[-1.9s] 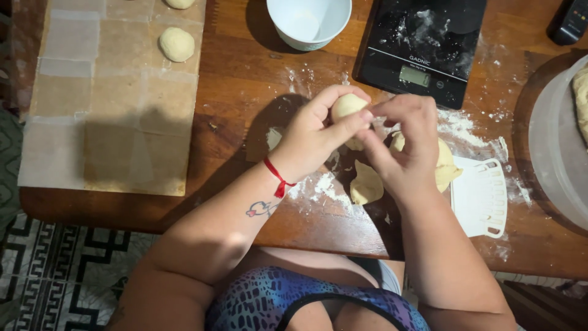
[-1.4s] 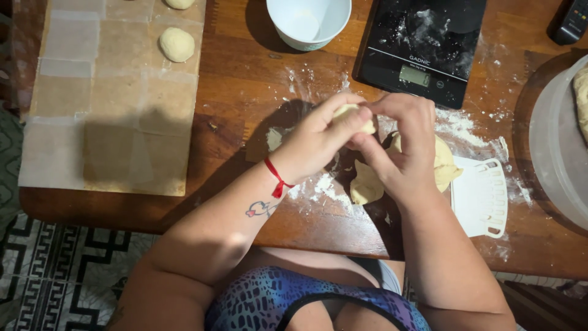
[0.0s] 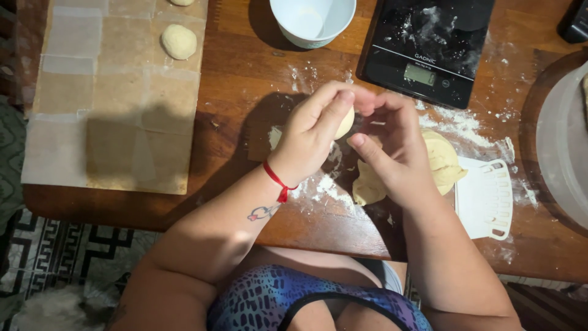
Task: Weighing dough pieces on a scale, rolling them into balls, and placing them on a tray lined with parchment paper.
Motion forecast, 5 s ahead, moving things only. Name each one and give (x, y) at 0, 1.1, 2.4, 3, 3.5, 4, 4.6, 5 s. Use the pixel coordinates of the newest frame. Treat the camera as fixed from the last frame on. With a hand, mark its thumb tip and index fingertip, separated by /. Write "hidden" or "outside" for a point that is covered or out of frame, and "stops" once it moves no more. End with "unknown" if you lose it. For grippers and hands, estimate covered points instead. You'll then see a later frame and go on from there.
round dough ball: (342, 121) (350, 142) (307, 176) hidden hidden hidden (301, 187) (311, 185)
left hand: (349, 94)/(370, 98) (361, 168)/(392, 87) (213, 76)/(266, 48) (244, 80)/(300, 51) (299, 77)/(349, 26) (290, 86)/(357, 54) (283, 100)/(341, 92) (332, 201)/(335, 157)
right hand: (353, 134)/(370, 102) (368, 139)/(332, 139) (307, 180)/(307, 173) (290, 214)/(285, 200) (280, 219)/(282, 206) (276, 220)/(286, 210) (359, 202)/(373, 173) (443, 210)/(442, 206)

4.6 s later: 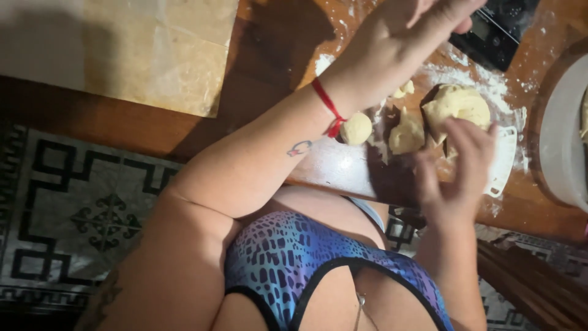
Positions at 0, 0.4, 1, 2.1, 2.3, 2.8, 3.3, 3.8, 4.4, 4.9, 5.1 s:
round dough ball: (356, 129) (366, 128) (347, 116) (344, 103) (347, 131) (346, 108) (344, 107) (361, 122) (362, 113) (363, 106) (364, 102)
cut dough portion: (406, 133) (406, 133) (406, 133) (406, 133) (406, 133) (406, 133) (406, 133) (402, 131) outside outside outside
left hand: (460, 8)/(470, 21) (388, 146)/(397, 101) (349, 131)/(361, 96) (349, 106)/(353, 73) (345, 144)/(362, 113) (346, 110)/(360, 91) (358, 112)/(364, 69) (372, 131)/(391, 96) (373, 128)/(390, 101) (380, 149)/(394, 128) (377, 118)/(382, 69)
right hand: (421, 149)/(443, 122) (481, 167)/(482, 163) (479, 171)/(485, 165) (477, 175)/(486, 167) (476, 176)/(485, 167) (478, 176)/(487, 168) (460, 173)/(468, 163) (413, 151)/(428, 130) outside outside outside

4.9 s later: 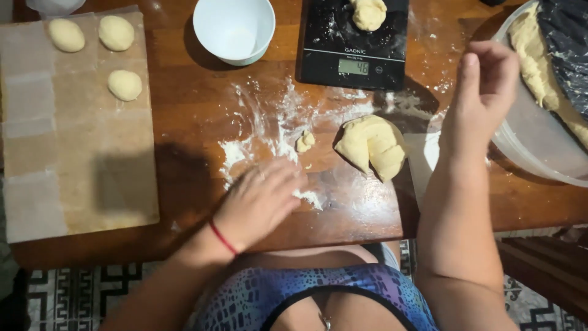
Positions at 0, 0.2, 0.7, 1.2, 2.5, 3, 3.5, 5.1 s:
round dough ball: (262, 174) (261, 172) (271, 175) (259, 187) hidden (270, 186) stops
small dough scrap: (305, 142) (305, 142) (305, 142) (305, 142) (320, 130) (321, 150) stops
left hand: (299, 201)/(305, 179) (284, 178)/(269, 140) (287, 183)/(281, 148) (270, 205)/(253, 169) (325, 139)/(323, 135) (336, 131)/(334, 123) (374, 8)/(376, 6) (399, 28)/outside
right hand: (468, 53)/(471, 48) (463, 62)/(462, 58) (460, 62)/(461, 56) (412, 86)/(386, 85) (334, 132)/(332, 127) (337, 135)/(346, 132) (341, 147)/(331, 153) (346, 160)/(336, 162)

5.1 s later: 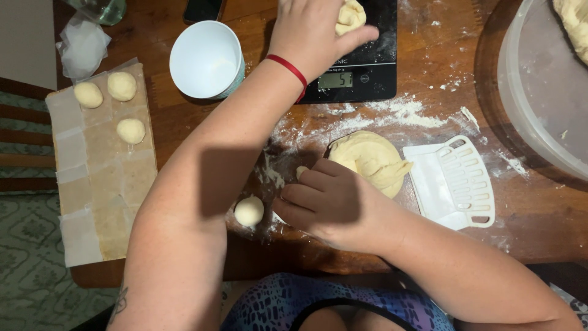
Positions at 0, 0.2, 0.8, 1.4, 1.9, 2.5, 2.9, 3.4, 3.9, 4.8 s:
cut dough portion: (350, 17) (352, 19) (296, 125) (256, 152) (265, 156) (259, 157) (251, 166) (261, 179) (272, 152) (262, 165)
left hand: (375, 32)/(345, 5) (356, 40)/(350, 7) (274, 122)/(294, 112) (235, 157)/(235, 131) (250, 173)/(254, 142) (256, 170)/(263, 136) (245, 159)/(250, 137) (237, 160)/(254, 138) (248, 169)/(244, 142) (259, 171)/(275, 145)
right hand: (285, 205)/(282, 205) (284, 206)/(280, 205) (308, 151)/(322, 100) (259, 173)/(264, 138) (267, 182)/(261, 166) (255, 190)/(260, 160) (248, 200)/(252, 169) (255, 191)/(251, 165) (285, 171)/(293, 144) (260, 182)/(267, 166)

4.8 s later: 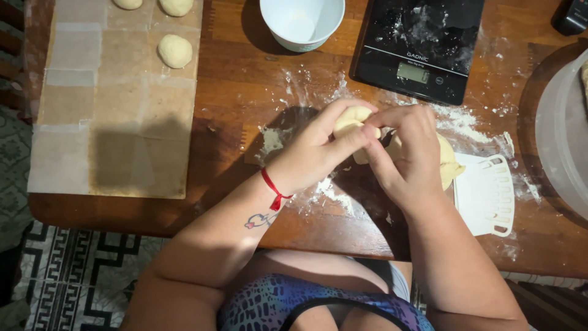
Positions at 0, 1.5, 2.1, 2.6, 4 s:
cut dough portion: (355, 123) (355, 123) (357, 143) (350, 147) (342, 135)
left hand: (368, 125)/(378, 106) (369, 132)/(372, 110) (357, 119)/(373, 126) (355, 119)/(370, 132) (371, 139)/(380, 107)
right hand: (361, 137)/(371, 123) (365, 136)/(374, 120) (358, 149)/(383, 125) (359, 147)/(373, 127) (363, 139)/(329, 144)

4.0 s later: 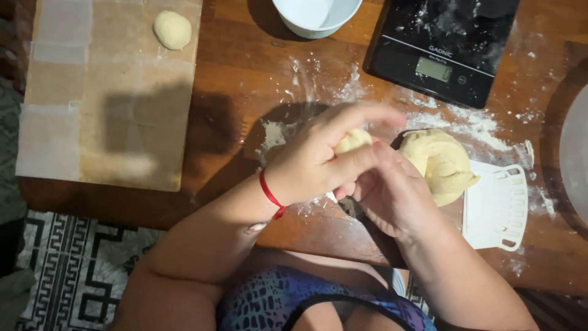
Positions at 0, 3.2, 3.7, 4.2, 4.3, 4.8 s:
cut dough portion: (353, 143) (381, 220) (374, 222) (376, 221) (397, 230) (392, 236)
right hand: (376, 149)/(338, 149) (371, 229)/(386, 187) (357, 233)/(373, 192) (361, 233)/(373, 191) (396, 244)/(403, 210) (392, 242)/(395, 214)

